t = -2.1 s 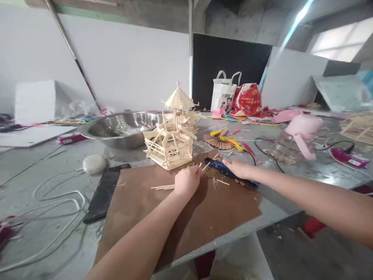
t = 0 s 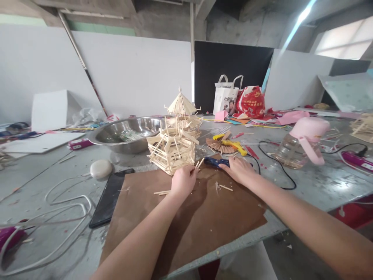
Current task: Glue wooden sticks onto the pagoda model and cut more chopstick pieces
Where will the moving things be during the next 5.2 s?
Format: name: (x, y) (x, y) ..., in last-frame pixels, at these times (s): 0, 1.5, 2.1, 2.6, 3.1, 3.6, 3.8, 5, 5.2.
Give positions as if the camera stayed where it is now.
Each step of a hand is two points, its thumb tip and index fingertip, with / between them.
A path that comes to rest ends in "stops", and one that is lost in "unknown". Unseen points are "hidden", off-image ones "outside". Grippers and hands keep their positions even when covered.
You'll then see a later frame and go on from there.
yellow hot glue gun: (235, 145) (235, 145) (235, 145) (231, 145) (226, 136) (218, 121) (200, 119) (193, 134) (191, 134)
short wooden stick: (200, 163) (208, 160) (197, 169) (212, 178) (215, 183) (225, 170) (223, 163) (219, 173) (219, 173)
short wooden stick: (196, 166) (200, 184) (197, 186) stops
left hand: (197, 170)/(195, 178) (202, 170)/(203, 176) (200, 167)/(201, 175) (210, 182)/(207, 189) (210, 193)/(209, 193) (222, 173)/(221, 179) (221, 168)/(223, 178) (220, 178)/(219, 188) (220, 178)/(218, 188)
right hand: (221, 164)/(230, 163) (218, 164)/(217, 164) (227, 151)/(226, 150) (234, 151)/(238, 153) unknown

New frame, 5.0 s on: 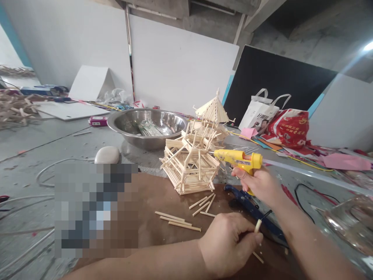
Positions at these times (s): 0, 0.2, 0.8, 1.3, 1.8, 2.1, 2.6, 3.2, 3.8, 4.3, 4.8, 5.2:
yellow hot glue gun: (241, 160) (240, 160) (240, 160) (240, 160) (242, 160) (245, 160) (250, 161) (256, 162) (260, 164) (261, 164) (275, 156) (262, 168)
short wooden stick: (258, 226) (257, 226) (257, 226) (257, 226) (257, 226) (257, 227) (257, 228) (257, 228) (258, 228) (257, 228) (257, 227) (242, 206)
left hand: (259, 237)/(254, 252) (258, 237)/(252, 251) (258, 236)/(251, 250) (258, 237)/(251, 250) (258, 238)/(250, 251) (258, 239)/(249, 250) (259, 239)/(250, 251) (258, 238)/(251, 252) (259, 238)/(252, 252) (259, 238)/(252, 253) (258, 237)/(250, 252) (249, 208)/(246, 223)
right hand: (235, 169)/(234, 176) (233, 170)/(236, 180) (232, 170)/(237, 182) (233, 169)/(234, 175) (235, 169)/(236, 173) (237, 170)/(238, 175) (244, 172)/(243, 176) (250, 175)/(253, 181) (253, 176)/(257, 184) (255, 176)/(261, 187) (267, 164)/(268, 172) (260, 165)/(262, 177)

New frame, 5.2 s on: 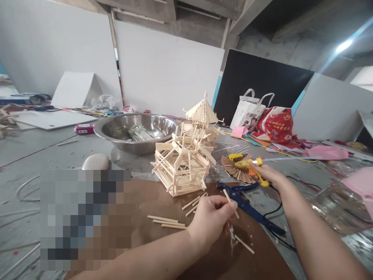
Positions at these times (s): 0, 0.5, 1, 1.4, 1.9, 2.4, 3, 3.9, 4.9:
yellow hot glue gun: (251, 165) (240, 165) hidden hidden hidden hidden hidden hidden hidden
short wooden stick: (231, 203) (218, 184) (216, 165) (209, 158) (204, 158) stops
left hand: (237, 203)/(235, 218) (224, 181)/(223, 196) (222, 182)/(226, 192) (219, 199)/(221, 188) (218, 197)/(220, 186) (219, 197)/(221, 186) (218, 197)/(221, 187) (217, 196)/(220, 187) (227, 221)/(225, 219)
right hand: (248, 162)/(251, 173) (233, 177)/(232, 178) (229, 175)/(221, 170) (217, 163)/(211, 159) (212, 163)/(206, 160) (211, 163)/(205, 160) (211, 163)/(204, 161) (210, 163)/(204, 162) (203, 147)/(198, 145)

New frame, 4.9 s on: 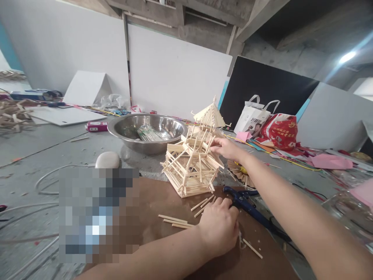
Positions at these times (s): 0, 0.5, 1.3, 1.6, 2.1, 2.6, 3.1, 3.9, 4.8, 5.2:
yellow hot glue gun: hidden hidden hidden hidden hidden hidden hidden hidden (256, 172) (279, 152)
blue cutting pliers: (248, 205) (248, 205) (248, 205) (248, 205) (248, 205) (246, 202) (244, 199) (251, 201) (262, 207) (262, 207)
unfinished hexagonal wooden pagoda tier: (191, 166) (192, 166) (195, 166) (196, 166) (195, 172) stops
left hand: (237, 223)/(234, 221) (232, 220)/(227, 215) (230, 225)/(228, 212) (235, 231)/(227, 214) (241, 249)/(235, 223) (238, 257)/(240, 232) (229, 233)/(227, 233) (232, 232)/(233, 232) (232, 242)/(235, 235) (233, 239)/(235, 233)
right hand: (213, 149)/(208, 147) (203, 143)/(202, 142) unknown

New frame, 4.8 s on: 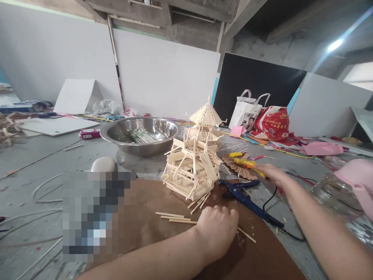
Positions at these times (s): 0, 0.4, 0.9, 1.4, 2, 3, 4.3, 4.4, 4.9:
yellow hot glue gun: (249, 165) (265, 143) (249, 144) (232, 155) (237, 154) (227, 162) stops
left hand: (226, 231)/(229, 225) (227, 229)/(230, 223) (226, 209)/(225, 207) (214, 210)/(211, 207) (222, 234)/(220, 225) (221, 233)/(219, 226) stops
right hand: (252, 166)/(255, 171) (258, 153)/(257, 152) (247, 151)/(241, 150) (233, 160)/(222, 156) (234, 167)/(224, 162) (224, 173)/(229, 187) (224, 173)/(239, 191) stops

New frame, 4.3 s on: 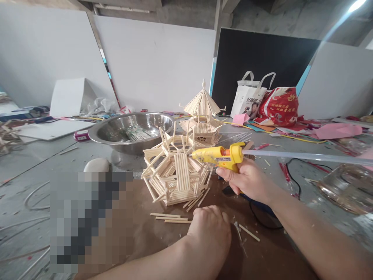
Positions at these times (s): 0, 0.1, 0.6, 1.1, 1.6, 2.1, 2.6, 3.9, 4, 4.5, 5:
yellow hot glue gun: (221, 157) (222, 157) (222, 157) (224, 157) (226, 157) (229, 157) stops
right hand: (219, 171)/(237, 190) (219, 170)/(238, 190) (218, 171)/(236, 189) (222, 171)/(238, 187) (224, 172)/(238, 187) (227, 173)/(243, 188) stops

